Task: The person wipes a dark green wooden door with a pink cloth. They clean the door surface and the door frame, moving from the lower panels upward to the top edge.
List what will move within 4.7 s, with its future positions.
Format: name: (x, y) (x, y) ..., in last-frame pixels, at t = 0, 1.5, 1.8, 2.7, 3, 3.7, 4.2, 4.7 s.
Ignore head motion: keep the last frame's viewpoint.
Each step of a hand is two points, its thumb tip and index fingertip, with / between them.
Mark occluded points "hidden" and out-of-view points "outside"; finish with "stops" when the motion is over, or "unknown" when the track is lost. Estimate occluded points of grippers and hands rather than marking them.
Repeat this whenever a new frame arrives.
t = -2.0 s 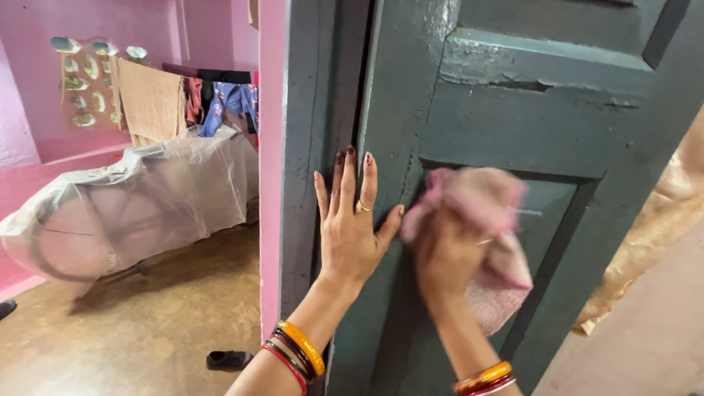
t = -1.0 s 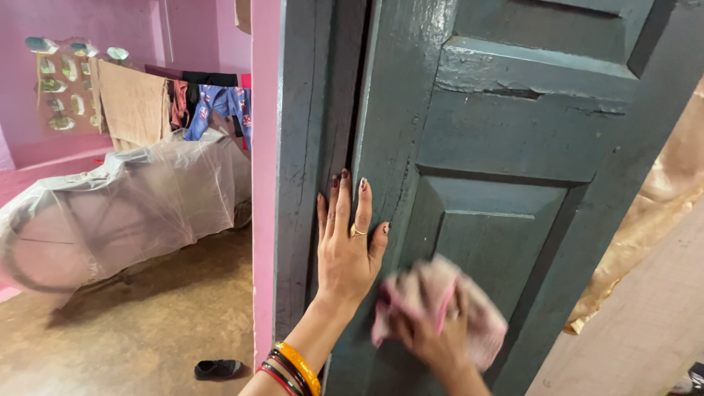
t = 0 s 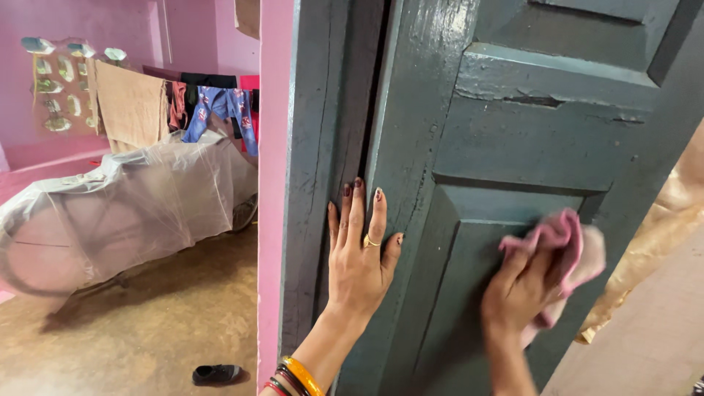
pink cleaning cloth: (556, 262) (560, 344) (550, 257) (419, 206) (369, 314) (344, 337) (389, 236) (411, 168)
left hand: (399, 233)/(380, 191) (416, 248)/(381, 198) (418, 248)/(382, 200) (323, 231)/(308, 181) (313, 224)/(295, 179) (282, 212)/(264, 171) (295, 230)/(267, 184) (303, 232)/(275, 196)
right hand: (528, 249)/(558, 228) (541, 319)/(570, 311) (512, 238)/(538, 219) (362, 218)/(369, 187) (327, 336)/(327, 316) (310, 341)/(309, 328) (327, 243)/(335, 226) (362, 207)/(372, 181)

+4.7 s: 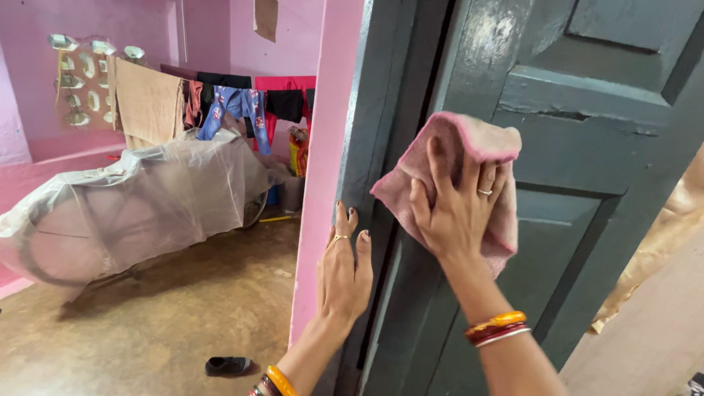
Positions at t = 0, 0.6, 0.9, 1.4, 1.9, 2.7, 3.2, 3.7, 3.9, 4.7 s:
pink cleaning cloth: (456, 181) (487, 261) (592, 265) (610, 272) (656, 259) (644, 283) (657, 282) (611, 320) (537, 289) (429, 322)
left hand: (363, 233)/(335, 201) (436, 246)/(407, 206) (443, 251)/(416, 211) (455, 253)/(424, 212) (474, 282)/(431, 231) (474, 290)/(433, 238) (478, 300)/(437, 248) (478, 294)/(434, 240) (456, 286)/(428, 243) (377, 291)/(384, 253)
right hand: (410, 214)/(421, 191) (448, 263)/(466, 226) (558, 243)/(584, 217) (586, 253)/(598, 236) (635, 238)/(690, 225) (621, 262)/(666, 250) (633, 254)/(696, 247) (597, 296)/(646, 288) (502, 272)/(530, 258) (388, 314)/(399, 286)

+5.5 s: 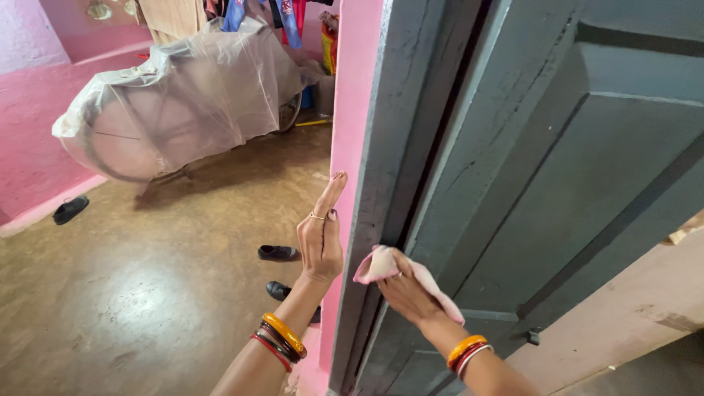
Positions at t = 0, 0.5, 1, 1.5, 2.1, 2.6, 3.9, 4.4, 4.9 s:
pink cleaning cloth: (400, 275) (424, 257) (528, 200) (592, 196) (633, 242) (556, 336) (506, 317) (647, 179) (634, 103)
left hand: (329, 213)/(338, 177) (370, 219)/(382, 185) (447, 201)/(434, 159) (485, 206)/(483, 168) (476, 214)/(489, 182) (477, 212)/(487, 186) (481, 220)/(496, 193) (470, 239)/(484, 213) (506, 154)/(523, 103)
right hand: (385, 276)/(384, 258) (400, 257)/(397, 235) (486, 196)/(530, 168) (560, 197)/(608, 182) (655, 224)/(693, 209) (594, 267)/(621, 251) (548, 290)/(583, 286) (579, 172)/(638, 154) (585, 93)/(640, 31)

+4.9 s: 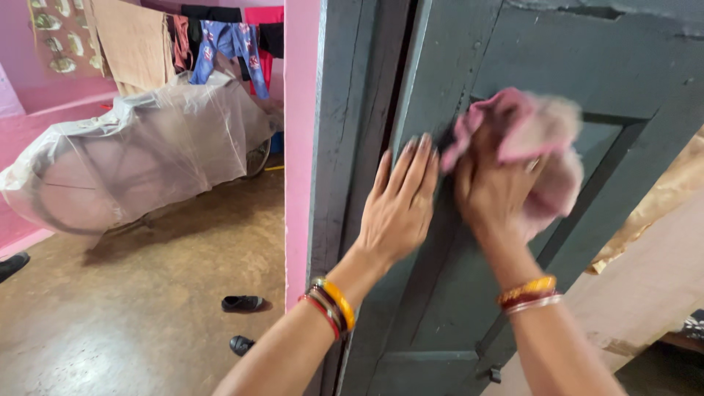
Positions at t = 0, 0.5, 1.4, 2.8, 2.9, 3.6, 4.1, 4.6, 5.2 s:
pink cleaning cloth: (523, 152) (535, 153) (566, 140) (356, 22) outside outside outside outside outside
left hand: (425, 194)/(432, 151) (424, 139)/(433, 86) (435, 184)/(425, 141) (297, 103)/(282, 60) (295, 100)/(279, 60) (294, 6)/outside outside outside outside
right hand: (486, 143)/(518, 95) (487, 151)/(513, 111) (523, 140)/(543, 93) outside outside outside outside outside outside

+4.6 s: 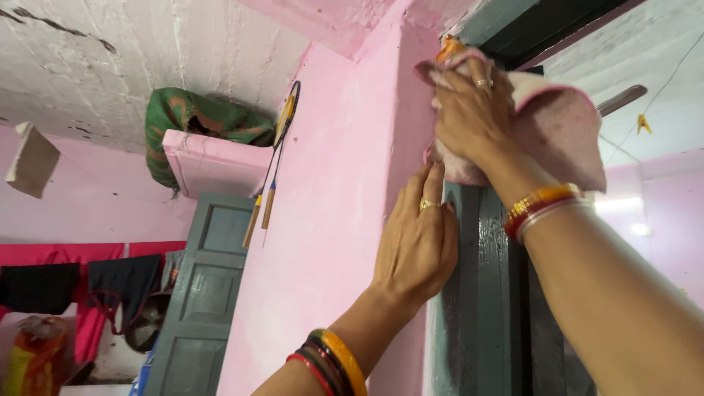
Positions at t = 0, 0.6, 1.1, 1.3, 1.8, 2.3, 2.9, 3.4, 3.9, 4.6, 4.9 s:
pink cleaning cloth: (517, 123) (509, 169) (518, 97) (546, 187) (500, 314) (555, 51) outside (599, 20) outside outside (539, 49)
left hand: (443, 208)/(436, 163) (450, 155)/(441, 116) (441, 146)/(446, 111) (450, 158)/(456, 117) (462, 186)/(468, 140) (497, 109)/(469, 61) (509, 156)/(490, 90) (515, 153)/(503, 100) (519, 168)/(499, 105) (504, 132)/(471, 94) (496, 129)/(461, 95)
right hand: (438, 107)/(435, 89) (439, 192)/(441, 138) (444, 108)/(440, 82) (448, 186)/(454, 129) (468, 293)/(489, 212) (506, 81)/(484, 12) outside (544, 28)/(509, 4) (590, 5)/outside outside (485, 67)/(528, 8)

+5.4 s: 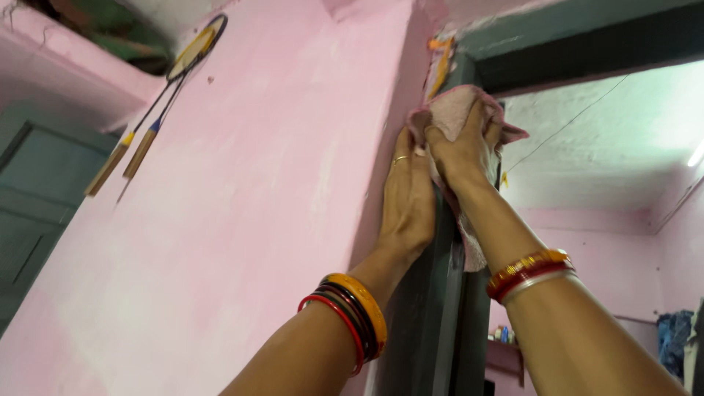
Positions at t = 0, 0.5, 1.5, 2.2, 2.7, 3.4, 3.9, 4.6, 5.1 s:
pink cleaning cloth: (464, 143) (456, 275) (451, 385) (479, 235) outside (453, 302) (468, 305) (476, 274) (484, 200)
left hand: (433, 161)/(406, 127) (415, 289)/(395, 237) (417, 339)/(403, 290) (420, 310)/(440, 256) (441, 291)/(443, 238) (468, 290)/(458, 235) (465, 274)/(469, 232) (495, 241)/(493, 196) (490, 214)/(498, 168)
right hand: (422, 124)/(487, 96) (416, 272)/(484, 231) (406, 389)/(424, 336) (452, 227)/(462, 186) (452, 373)/(447, 334) (431, 290)/(432, 270) (469, 271)/(475, 255) (464, 244)/(471, 223) (484, 174)/(492, 146)

